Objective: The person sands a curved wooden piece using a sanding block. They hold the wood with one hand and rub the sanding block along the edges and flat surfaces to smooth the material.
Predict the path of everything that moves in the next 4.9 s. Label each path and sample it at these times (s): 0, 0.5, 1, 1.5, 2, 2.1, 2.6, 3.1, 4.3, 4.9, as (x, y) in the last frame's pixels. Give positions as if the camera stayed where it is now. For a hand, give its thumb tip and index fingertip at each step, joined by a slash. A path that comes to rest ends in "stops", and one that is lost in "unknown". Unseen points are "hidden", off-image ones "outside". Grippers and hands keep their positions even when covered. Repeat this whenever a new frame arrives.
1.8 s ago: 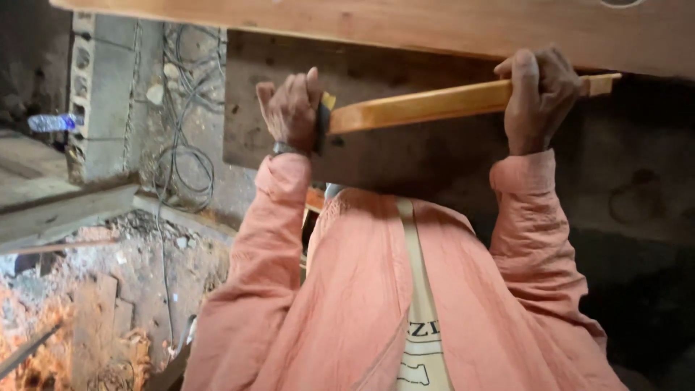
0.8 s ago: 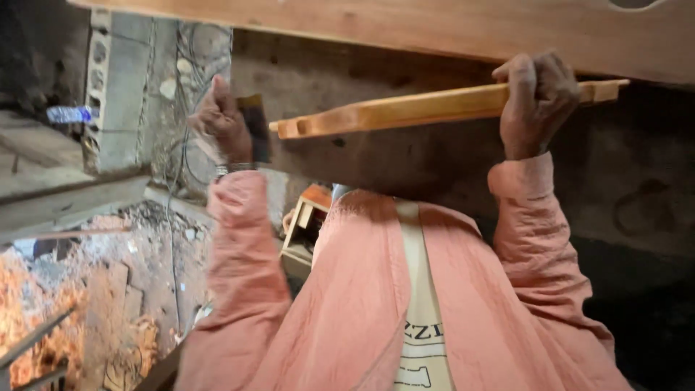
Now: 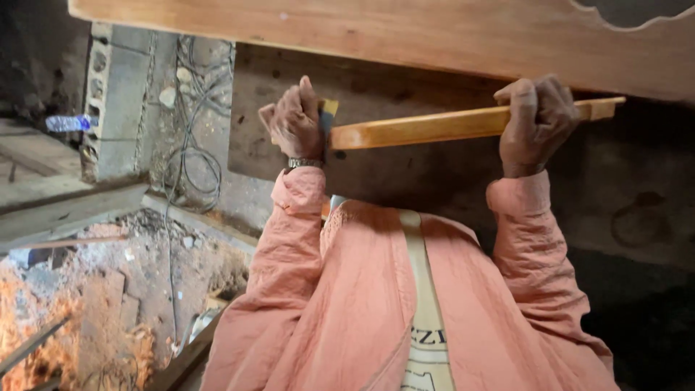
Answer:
grey and yellow sanding block: (327, 126) (274, 129) (327, 137) (337, 135) (327, 145) (324, 147) (333, 148) hidden (327, 142) (325, 132)
left hand: (305, 81)/(307, 106) (248, 85)/(252, 107) (287, 98)/(314, 116) (349, 89)/(346, 92) (323, 85)/(314, 117) (322, 87)/(308, 121) (339, 93)/(348, 106) (304, 84)/(325, 119) (305, 101)/(321, 139) (304, 83)/(312, 123)
right hand: (521, 86)/(499, 101) (533, 84)/(505, 99) (529, 84)/(501, 99) (528, 84)/(501, 99) (529, 83)/(502, 100) (529, 82)/(503, 100) (525, 84)/(499, 101) (526, 84)/(500, 100) (533, 82)/(504, 101) (537, 80)/(512, 98)

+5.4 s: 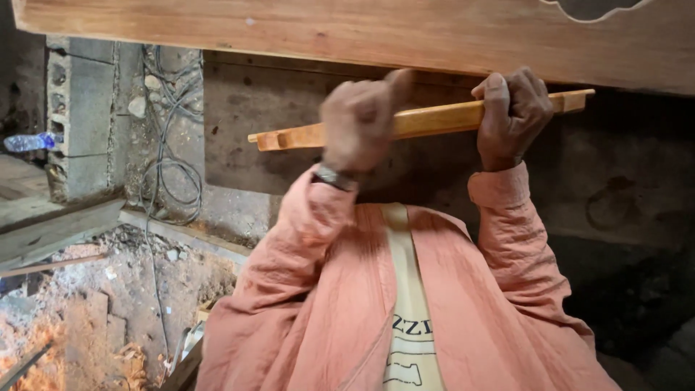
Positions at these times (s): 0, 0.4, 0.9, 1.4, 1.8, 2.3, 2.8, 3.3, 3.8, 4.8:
small curved varnished wooden piece: (424, 121) (419, 122) (415, 124) (418, 124) (427, 126) (443, 122) (462, 115) (437, 115) (426, 124) (431, 139)
grey and yellow sanding block: (314, 141) (326, 138) (347, 158) (309, 140) (306, 154) (356, 143) (437, 124) (410, 145) (445, 141) (538, 159)
left hand: (390, 86)/(376, 117) (311, 81)/(312, 118) (333, 85)/(337, 126) (284, 98)/(297, 133) (305, 106)/(295, 134) (432, 100)/(412, 118) (427, 34)/(450, 29) (376, 147)/(378, 108) (378, 150)/(374, 120) (412, 181)/(431, 151)
right hand: (499, 75)/(479, 97) (499, 79)/(478, 98) (496, 79)/(476, 96) (497, 81)/(477, 98) (494, 84)/(476, 102) (520, 85)/(482, 79) (436, 115)/(434, 91) (421, 144)/(402, 126) (452, 117)/(440, 104) (535, 170)/(523, 137)

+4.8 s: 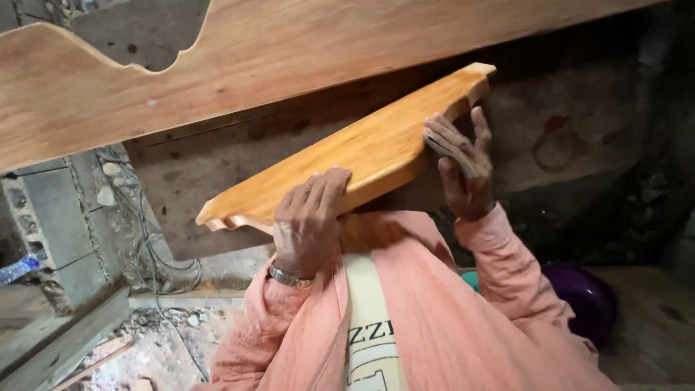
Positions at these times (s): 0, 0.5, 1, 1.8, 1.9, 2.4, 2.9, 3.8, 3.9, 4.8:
small curved varnished wooden piece: (347, 157) (354, 168) (350, 175) (342, 180) stops
grey and yellow sanding block: (443, 150) (456, 129) (479, 104) (457, 123) (470, 108) (485, 106) (525, 72) (485, 112) (481, 108) (479, 98)
left hand: (346, 202)/(347, 172) (360, 211)/(364, 192) (370, 220)/(373, 195) (368, 226)/(375, 204) (369, 225)/(376, 203) (368, 225)/(377, 205) (356, 227)/(372, 204) (371, 222)/(375, 201) (371, 222)/(375, 201) (365, 226)/(375, 203)
right hand: (442, 162)/(423, 131) (465, 131)/(451, 123) (475, 108)/(475, 99) (456, 127)/(459, 134) (469, 116)/(476, 115) (489, 119)/(479, 114) (531, 84)/(535, 74) (493, 122)/(478, 117) (490, 114)/(477, 108) (480, 117)/(483, 101)

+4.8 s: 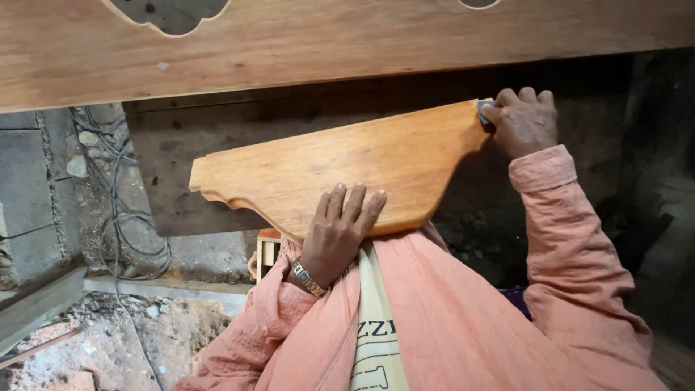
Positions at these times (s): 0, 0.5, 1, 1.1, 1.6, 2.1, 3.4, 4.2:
small curved varnished wooden piece: (350, 171) (349, 169) (347, 170) (347, 170) (350, 169) (345, 174) (305, 166) (312, 164)
grey and yellow sanding block: (486, 112) (479, 110) (465, 120) (426, 138) (413, 144) (354, 147) (277, 162) (421, 132)
left hand: (371, 216)/(384, 194) (370, 215)/(382, 194) (370, 215)/(382, 194) (370, 213)/(383, 194) (372, 214)/(384, 193) (371, 212)/(381, 192) (323, 231)/(333, 221) (319, 209)/(339, 197)
right hand: (485, 130)/(489, 115) (487, 118)/(482, 116) (464, 128)/(470, 124) (420, 152)/(429, 145) (407, 159)/(416, 151) (363, 154)/(359, 156) (275, 163)/(261, 152) (430, 133)/(419, 126)

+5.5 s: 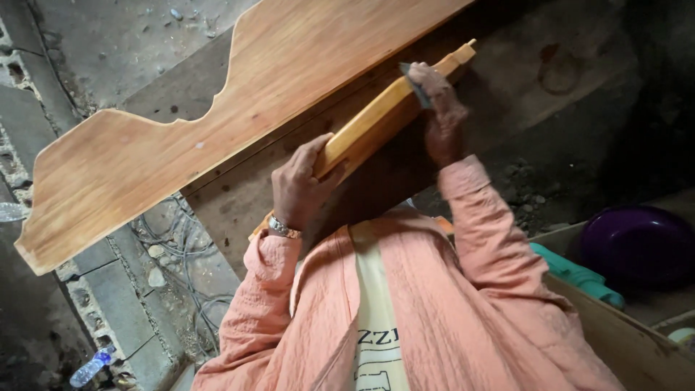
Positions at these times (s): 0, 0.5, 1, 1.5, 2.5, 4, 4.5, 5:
small curved varnished wooden piece: (369, 128) (371, 144) (373, 148) (380, 141) stops
grey and yellow sanding block: (417, 85) (452, 75) (440, 81) (436, 88) (479, 61) (459, 75) (463, 74) (499, 43)
left hand: (345, 164)/(331, 138) (357, 176)/(344, 150) (362, 176)/(349, 151) (362, 174)/(336, 158) (359, 174)/(332, 164) (365, 176)/(336, 167) (358, 182)/(327, 172) (357, 183)/(326, 173)
right hand: (421, 102)/(406, 76) (438, 99)/(424, 76) (459, 87)/(442, 64) (447, 100)/(428, 80) (492, 69)/(473, 42) (459, 79)/(443, 73) (463, 78)/(445, 68) (490, 55)/(472, 45)

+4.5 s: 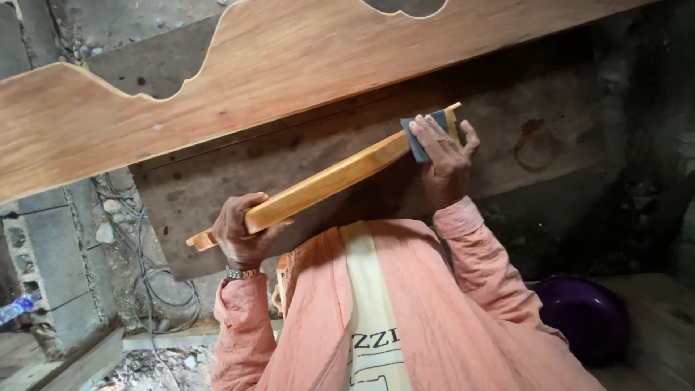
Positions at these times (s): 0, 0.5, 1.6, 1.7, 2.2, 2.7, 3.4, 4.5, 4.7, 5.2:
grey and yellow sanding block: (425, 136) (466, 116) (408, 143) (406, 145) (443, 130) (395, 142) (392, 152) (405, 140) (376, 162) (378, 161)
right hand: (423, 140)/(409, 125) (455, 124)/(440, 110) (416, 150)/(400, 133) (414, 151)/(395, 135) (439, 131)/(423, 114) (399, 155)/(385, 139) (423, 161)/(402, 145) (417, 148)/(390, 135) (384, 169)/(348, 169) (406, 195)/(355, 177)

